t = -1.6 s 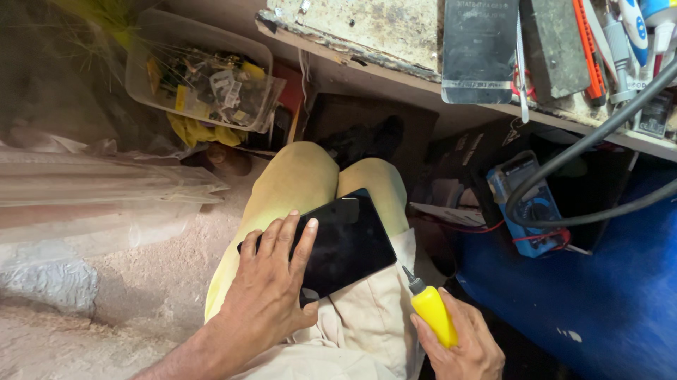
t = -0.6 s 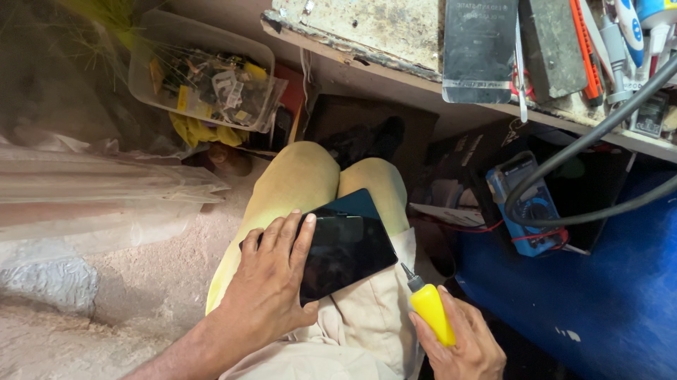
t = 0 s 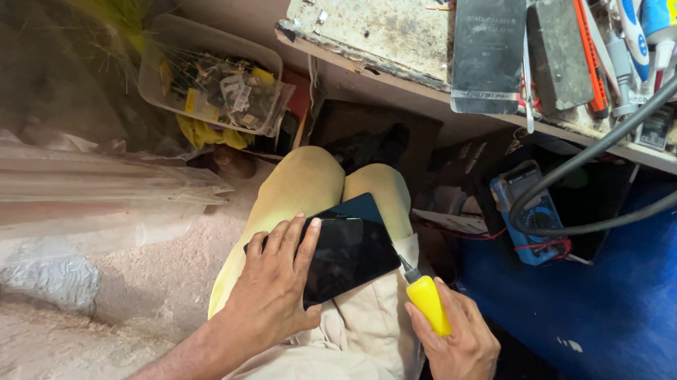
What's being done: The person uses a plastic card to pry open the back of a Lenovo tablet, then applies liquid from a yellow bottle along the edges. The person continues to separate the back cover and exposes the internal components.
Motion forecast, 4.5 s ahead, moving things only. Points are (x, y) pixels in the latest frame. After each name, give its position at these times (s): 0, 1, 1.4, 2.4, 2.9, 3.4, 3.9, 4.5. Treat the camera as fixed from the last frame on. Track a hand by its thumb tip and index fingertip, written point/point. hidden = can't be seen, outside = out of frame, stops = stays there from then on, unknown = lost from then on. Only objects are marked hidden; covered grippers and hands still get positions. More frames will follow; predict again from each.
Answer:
black tablet: (333, 249) (330, 250) (337, 253) (344, 245) (380, 246) (403, 271) (401, 277) (402, 278)
yellow squeeze bottle with black nozzle: (426, 302) (412, 269) (450, 244) outside stops
left hand: (317, 310)/(314, 219) (316, 308)/(318, 222) (318, 310)/(318, 219) (326, 301)/(319, 208) (374, 313)/(340, 213) (383, 342)/(363, 228) (375, 353)/(358, 230) (369, 358)/(357, 234)
right hand: (412, 305)/(437, 281) (399, 273)/(424, 245) (441, 253)/(458, 220) (457, 227)/(472, 214) (392, 283)/(390, 261) (411, 329)/(394, 251) (411, 333)/(381, 251) (414, 331)/(383, 257)

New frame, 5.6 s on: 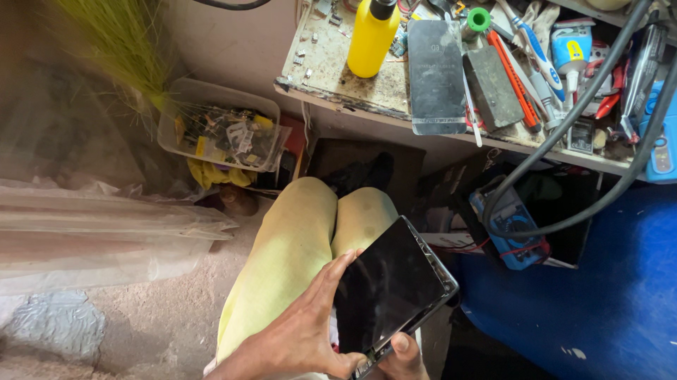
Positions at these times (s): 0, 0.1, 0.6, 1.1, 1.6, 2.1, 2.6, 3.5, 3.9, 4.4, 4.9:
black tablet: (389, 290) (389, 290) (386, 290) (383, 296) (380, 299) (380, 299) (377, 299) (377, 304) (380, 303) (374, 292) (378, 286)
left hand: (356, 362)/(343, 251) (356, 363)/(345, 250) (370, 377)/(350, 264) (367, 368)/(344, 258) (364, 370)/(343, 261) (367, 367)/(337, 266) (362, 372)/(337, 264) (367, 379)/(332, 269) outside/(327, 270) (362, 352)/(319, 242) (356, 322)/(329, 227)
right hand: (400, 336)/(367, 290) (398, 338)/(368, 292) (389, 344)/(357, 282) (378, 349)/(360, 273) (379, 347)/(355, 271) (379, 347)/(352, 269) (382, 352)/(356, 267) (381, 354)/(351, 274) (393, 348)/(353, 282) (397, 335)/(366, 284) (400, 319)/(374, 294)

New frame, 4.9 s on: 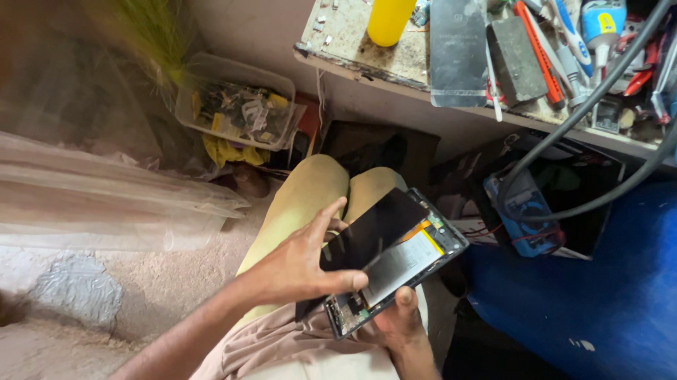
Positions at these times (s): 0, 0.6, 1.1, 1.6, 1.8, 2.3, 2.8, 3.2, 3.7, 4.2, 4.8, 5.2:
black tablet: (385, 259) (384, 246) (383, 242) (359, 231) (350, 225) (341, 234) (333, 245) (313, 258) (317, 246) (316, 244) (309, 253) (310, 252)
left hand: (362, 286)/(339, 196) (361, 274)/(341, 187) (358, 270)/(342, 181) (333, 270)/(330, 166) (322, 277)/(313, 175) (306, 287)/(295, 195) (316, 255)/(294, 186) (310, 231)/(320, 227) (302, 223)/(311, 239) (304, 221)/(326, 233) (300, 222)/(319, 233) (293, 217)/(306, 217)
right hand: (405, 294)/(380, 269) (409, 286)/(385, 254) (406, 286)/(385, 257) (355, 257)/(362, 233) (349, 257)/(358, 232) (346, 272)/(346, 238) (349, 258)/(339, 244) (344, 279)/(334, 244) (316, 281)/(341, 216) (323, 259)/(346, 210) (324, 261)/(345, 209) (337, 268)/(343, 225)

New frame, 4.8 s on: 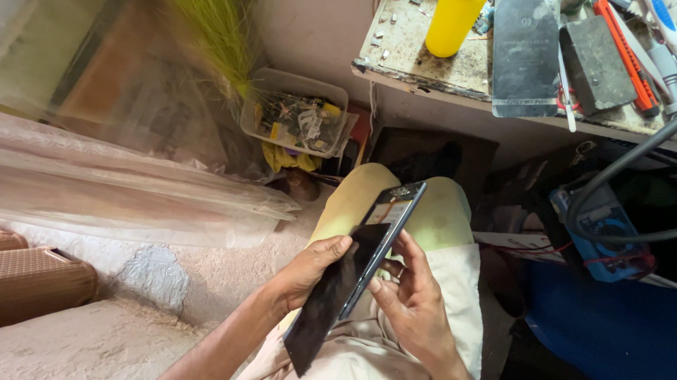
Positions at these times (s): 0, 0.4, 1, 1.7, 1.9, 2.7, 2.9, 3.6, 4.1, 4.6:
black tablet: (353, 270) (354, 269) (356, 255) (369, 250) (371, 249) (382, 252) (378, 254) (379, 260) (372, 258) (373, 259)
left hand: (346, 238)/(364, 250) (339, 232)/(352, 233) (367, 228)/(365, 206) (345, 240)/(331, 195) (331, 237)/(327, 213) (326, 273)/(331, 245) (320, 287)/(321, 260) (323, 295)/(320, 266) (331, 229)/(331, 200) (328, 226)/(334, 211)
right hand: (369, 282)/(392, 229) (382, 289)/(389, 244) (392, 300)/(377, 299) (465, 289)/(469, 276) (435, 219)/(435, 200) (385, 228)/(378, 213) (386, 240)/(380, 220) (385, 244)/(384, 231) (391, 219)/(390, 213) (389, 220)/(388, 213)

